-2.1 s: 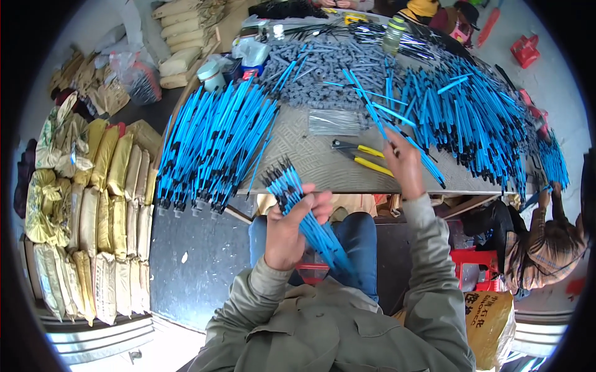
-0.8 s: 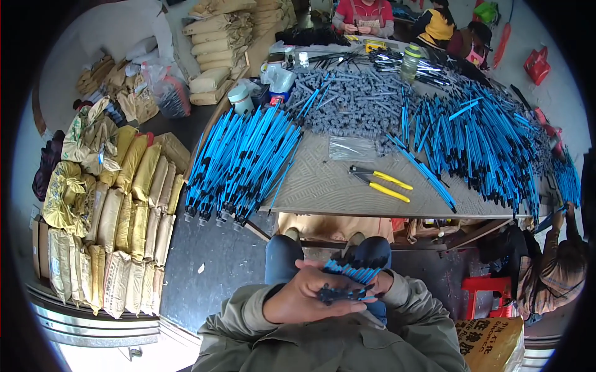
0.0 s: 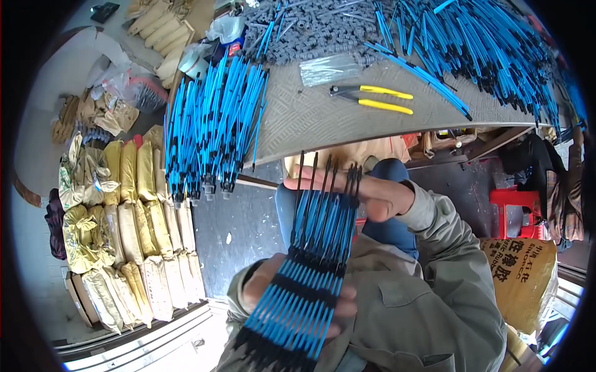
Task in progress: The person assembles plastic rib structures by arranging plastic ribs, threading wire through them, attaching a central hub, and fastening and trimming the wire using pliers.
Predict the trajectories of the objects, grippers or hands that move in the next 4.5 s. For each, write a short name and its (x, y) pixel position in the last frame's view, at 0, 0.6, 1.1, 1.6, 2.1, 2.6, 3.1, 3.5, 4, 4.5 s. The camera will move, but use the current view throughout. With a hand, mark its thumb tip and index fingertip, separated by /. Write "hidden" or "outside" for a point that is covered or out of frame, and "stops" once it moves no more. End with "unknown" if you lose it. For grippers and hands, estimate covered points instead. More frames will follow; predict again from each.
bundle of blue and black plastic ribs: (309, 272) (307, 132) (310, 129) (315, 116) (314, 117) (314, 123) stops
thin metal wire: hidden hidden (315, 59) (324, 101) (317, 109) (315, 111) stops
left hand: (312, 249)/(350, 271) (322, 144)/(329, 135) (317, 134)/(330, 123) (319, 132)/(327, 114) (322, 135)/(327, 114) (322, 139)/(324, 124) (322, 138)/(325, 124) (322, 141)/(327, 129) stops
right hand: (382, 211)/(322, 175) (321, 65)/(326, 64) (331, 60)/(332, 56) (356, 107)/(341, 91) (353, 112)/(335, 99) (347, 119)/(333, 100) (347, 118)/(332, 102) (345, 119)/(333, 106) stops

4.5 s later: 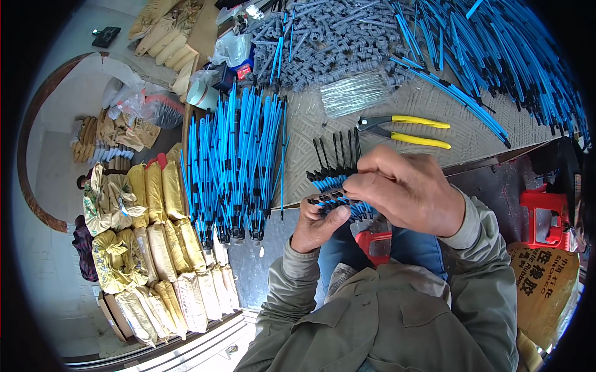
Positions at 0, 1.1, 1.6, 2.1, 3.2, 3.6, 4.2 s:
bundle of blue and black plastic ribs: (335, 186) (330, 194) (327, 198) (330, 191) (335, 190) (332, 189) (330, 193)
thin metal wire: (332, 194) (317, 202) (315, 197) (313, 195) (315, 195) (314, 197) (314, 201)
thin metal wire: hidden hidden (337, 121) (336, 165) (348, 169) (334, 166) (326, 174)
right hand: (372, 193)/(361, 186) (351, 94)/(353, 92) (350, 119)/(352, 119) (365, 165)/(353, 157) (358, 176)/(340, 169) (342, 182)/(334, 172) (333, 184)/(334, 174)

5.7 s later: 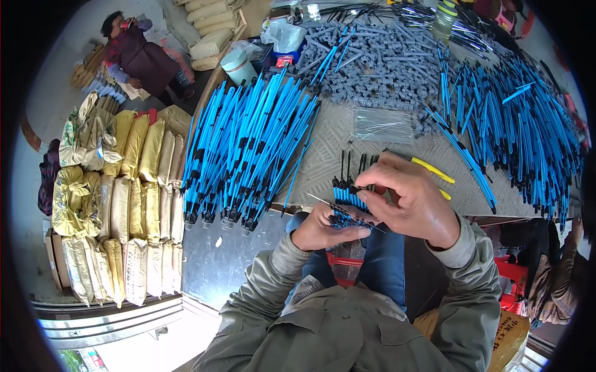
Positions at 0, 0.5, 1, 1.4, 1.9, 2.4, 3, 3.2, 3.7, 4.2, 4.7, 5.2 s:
bundle of blue and black plastic ribs: (348, 200) (352, 197) (361, 201) (355, 201) (354, 206) (365, 198) (351, 224) (351, 226) (357, 232) (360, 225) (351, 238) (355, 249)
thin metal wire: (345, 213) (341, 207) (347, 212) (348, 217) (348, 220) (358, 219) (351, 263) (349, 243) (352, 240) (355, 239) hidden hidden
thin metal wire: (357, 187) (355, 179) (357, 185) (353, 184) (353, 186) (368, 189) (353, 243) (351, 235) (352, 223) hidden hidden hidden
left hand: (366, 236)/(367, 223) (372, 233)/(373, 217) (364, 232)/(374, 219) (367, 233)/(375, 222) (369, 235)/(375, 222) (372, 232)/(381, 222) (353, 246)/(367, 228) (354, 263)/(369, 235) (331, 274)/(352, 237) (347, 244)/(366, 199) (351, 255)/(365, 209) (352, 265)/(372, 223)
right hand: (364, 197)/(364, 184) (362, 186)/(363, 174) (368, 194)/(358, 180) (362, 191)/(359, 180) (371, 195)/(375, 185) (409, 200)/(407, 171) (357, 216)/(341, 188) (357, 218)/(341, 190) (362, 204)/(349, 176) (366, 195)/(355, 168) (392, 127)/(391, 122) (409, 142)/(413, 141)

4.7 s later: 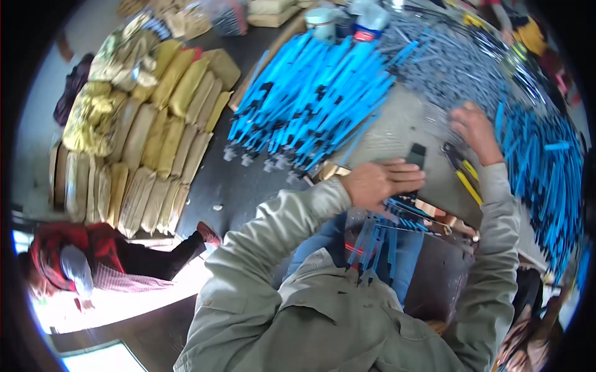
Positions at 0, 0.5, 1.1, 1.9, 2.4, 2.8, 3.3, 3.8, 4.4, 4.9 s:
bundle of blue and black plastic ribs: (400, 206) (401, 219) (414, 193) (412, 190) (415, 189) (410, 191) (408, 200) (406, 202) (407, 206) (403, 205)
thin metal wire: hidden hidden (408, 218) (407, 215) (410, 218) (405, 219) (405, 225) (411, 230) (409, 231) hidden
thin metal wire: hidden hidden (415, 206) (405, 224) (410, 225) (405, 225) (407, 233) (408, 236) (404, 237) hidden
thin metal wire: hidden hidden (450, 164) (448, 147) (446, 143) (437, 139) (431, 142) (422, 142) hidden hidden
left hand: (395, 223)/(422, 182) (391, 234)/(425, 197) (411, 205)/(435, 172) (409, 175)/(431, 168) (410, 176)/(433, 169) (403, 177)/(429, 167) (392, 189)/(426, 170) (392, 201)/(425, 175) (391, 206)/(426, 181) (399, 221)/(424, 180)
right hand: (458, 123)/(457, 119) (466, 142)/(470, 143) (459, 171)/(460, 170) (464, 163)/(461, 154) (463, 160)/(460, 153) (451, 154)/(450, 148) (446, 156)/(444, 151) (441, 153)/(436, 146) (443, 161)/(437, 150) (418, 242)/(428, 217)

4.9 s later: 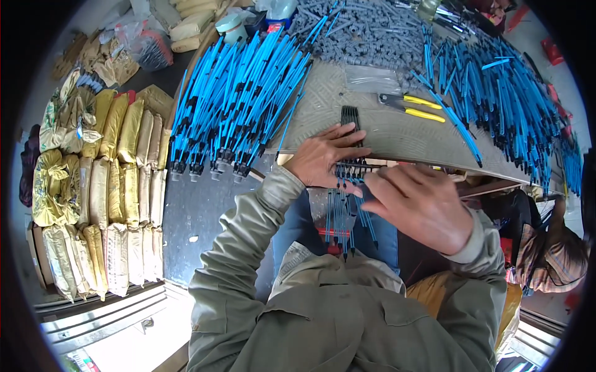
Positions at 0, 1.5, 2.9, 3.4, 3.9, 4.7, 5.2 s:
bundle of blue and black plastic ribs: (348, 177) (369, 164) (358, 164) (357, 163) (423, 210) (417, 214) (414, 222)
thin metal wire: hidden (376, 133) (360, 137) (362, 139) (451, 176) hidden hidden
left hand: (354, 195)/(365, 147) (366, 172)/(372, 141) (364, 176)/(359, 141) (352, 171)/(350, 139) (416, 225)/(420, 201) (425, 103)/(432, 94) (425, 84)/(432, 78)
right hand: (374, 206)/(373, 178) (395, 170)/(399, 162) (388, 157)/(402, 140) (346, 169)/(343, 141) (425, 203)/(415, 188) (413, 203)/(405, 200) (408, 212)/(401, 208)

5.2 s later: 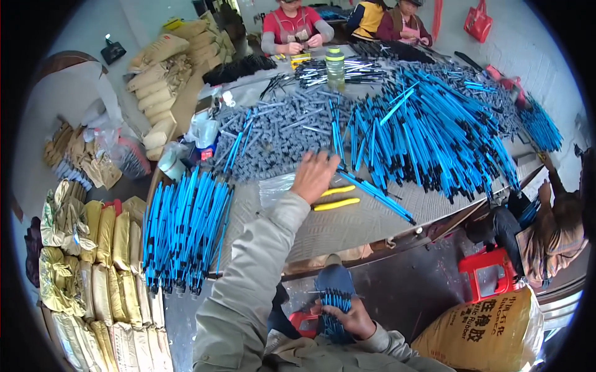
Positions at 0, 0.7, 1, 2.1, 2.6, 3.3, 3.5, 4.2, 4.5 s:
bundle of blue and black plastic ribs: (335, 310) (324, 309) (310, 321) (307, 316) (308, 317) (308, 319) (310, 320) (314, 321) (314, 325)
thin metal wire: hidden (328, 288) (316, 300) (311, 296) (311, 296) (314, 300) (318, 302) (320, 305) (320, 310)
grey plastic hub: hidden (296, 277) (282, 292) (277, 293) (280, 295) (287, 294) (291, 295) (294, 301) (293, 306)
left hand: (328, 169)/(333, 160) (286, 279)/(290, 268) (270, 290)/(282, 281) (263, 288)/(279, 281) (267, 292)/(283, 282) (285, 304)/(289, 283) (296, 311)/(290, 282) (295, 315)/(289, 290) (295, 323)/(291, 294)
right hand: (326, 304)/(320, 301) (311, 311)/(307, 300) (302, 320)/(296, 316) (297, 318)/(295, 307) (297, 319)/(295, 307) (301, 317)/(299, 312) (303, 317)/(301, 315) (304, 322)/(305, 320) (305, 324)/(307, 323)

